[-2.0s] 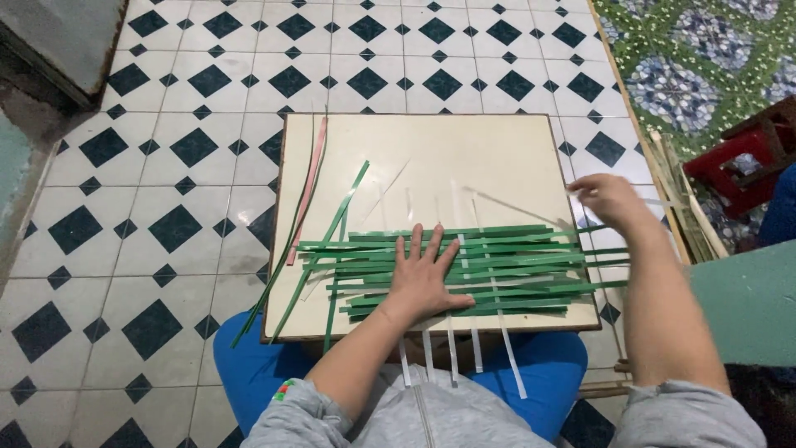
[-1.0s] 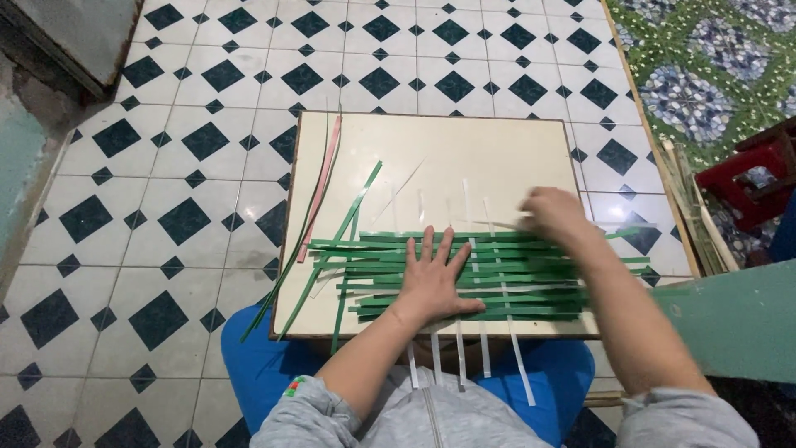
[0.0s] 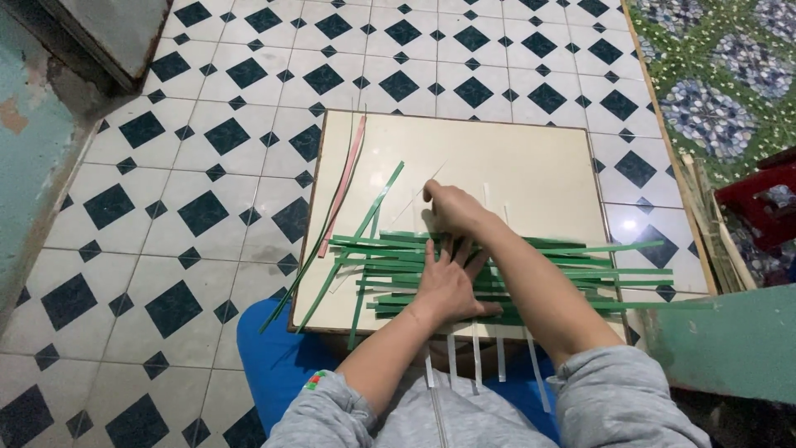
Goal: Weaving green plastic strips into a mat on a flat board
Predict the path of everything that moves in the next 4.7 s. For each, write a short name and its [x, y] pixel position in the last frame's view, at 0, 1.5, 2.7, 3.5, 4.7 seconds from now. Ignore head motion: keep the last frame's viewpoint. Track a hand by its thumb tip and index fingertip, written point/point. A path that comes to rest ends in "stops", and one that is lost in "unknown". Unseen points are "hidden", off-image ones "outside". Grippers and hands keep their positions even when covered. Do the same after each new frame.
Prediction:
translucent white plastic strip: [510, 228] [507, 232] [472, 230] stops
right hand: [435, 224]/[427, 202] [480, 226]/[480, 226] [406, 225]/[407, 218] [469, 233]/[463, 236] [440, 232]/[445, 231]

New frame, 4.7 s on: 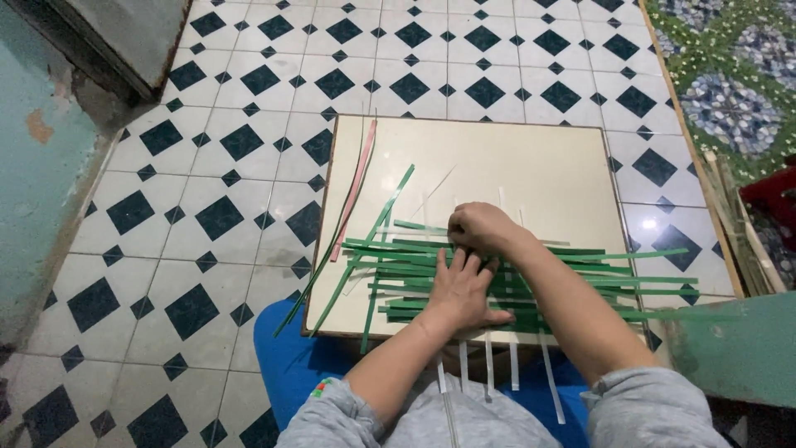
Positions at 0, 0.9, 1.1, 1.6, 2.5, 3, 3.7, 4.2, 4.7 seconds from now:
right hand: [452, 236]/[457, 235] [449, 240]/[449, 238] [448, 241]/[449, 238] [444, 239]/[445, 237] [440, 230]/[442, 227] [484, 211]/[479, 209] [439, 232]/[439, 230] [452, 233]/[449, 231] [429, 227]/[422, 220]

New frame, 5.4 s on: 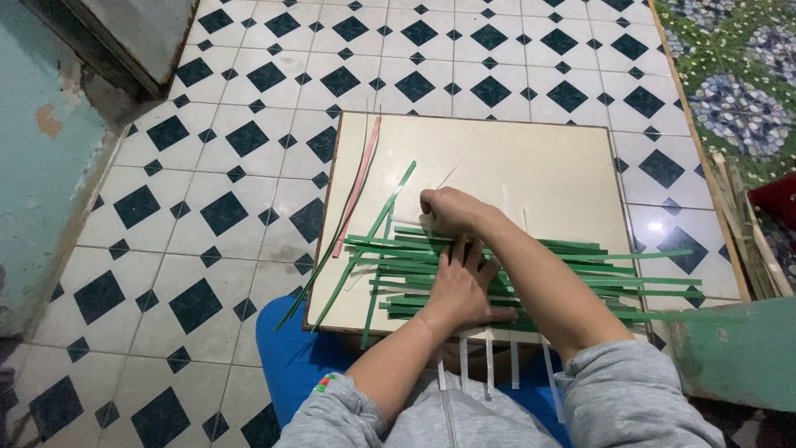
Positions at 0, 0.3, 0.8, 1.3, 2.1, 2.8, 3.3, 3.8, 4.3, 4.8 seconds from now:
translucent white plastic strip: [471, 229] [472, 229] [472, 230] [471, 230] [473, 232] [496, 243] [497, 246] [566, 240] [566, 240] [577, 240]
left hand: [523, 318]/[494, 265] [523, 317]/[497, 264] [522, 317]/[497, 263] [522, 318]/[499, 263] [518, 318]/[499, 259] [512, 328]/[497, 265] stops
right hand: [435, 223]/[425, 215] [434, 223]/[426, 217] [438, 226]/[432, 220] [441, 230]/[435, 222] [518, 225]/[515, 219] [566, 254]/[564, 247] [547, 254]/[546, 252] [628, 247]/[623, 241] [524, 242]/[518, 230] [515, 234]/[508, 226]

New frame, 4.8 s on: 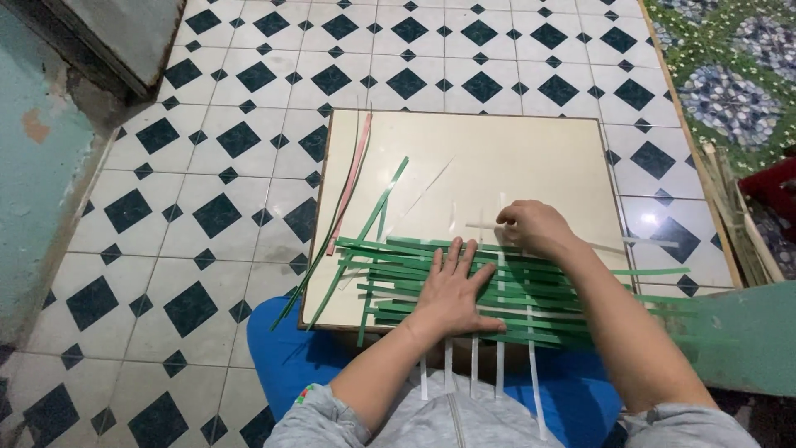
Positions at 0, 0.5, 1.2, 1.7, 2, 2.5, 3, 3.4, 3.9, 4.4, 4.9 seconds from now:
translucent white plastic strip: [570, 235] [564, 236] [577, 239] [614, 246] [595, 256] [596, 259] [594, 256] [578, 247] [568, 245] [592, 236] [678, 239]
right hand: [508, 231]/[501, 223] [509, 230]/[505, 226] [523, 230]/[524, 232] [563, 247]/[560, 243] [536, 254]/[531, 248] [534, 256]/[529, 252] [536, 256]/[525, 248] [525, 251]/[510, 245] [515, 256]/[501, 251] [523, 227]/[512, 229] [571, 229]/[570, 231]

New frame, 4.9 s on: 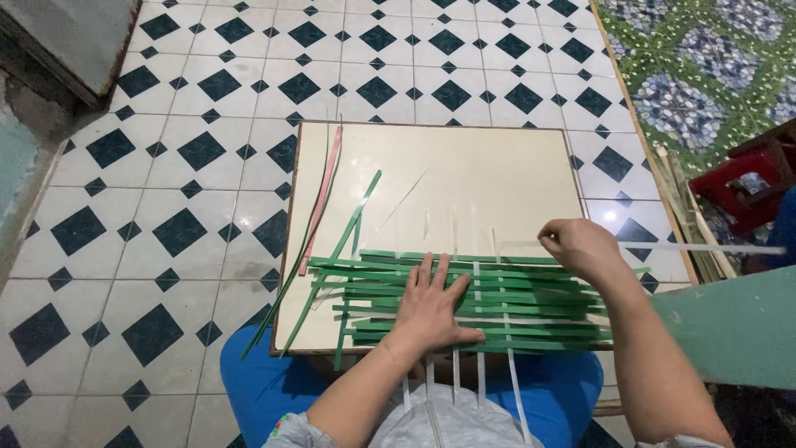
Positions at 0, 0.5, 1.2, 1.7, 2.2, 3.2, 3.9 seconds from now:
translucent white plastic strip: [641, 245] [586, 250] [548, 241] [532, 241] [525, 242] [503, 239] [455, 242]
right hand: [541, 238]/[540, 240] [508, 245]/[507, 245] [472, 241]/[472, 242] [440, 239]/[438, 238] [446, 241]/[448, 240] [422, 250]/[424, 244] [451, 228]/[446, 232]

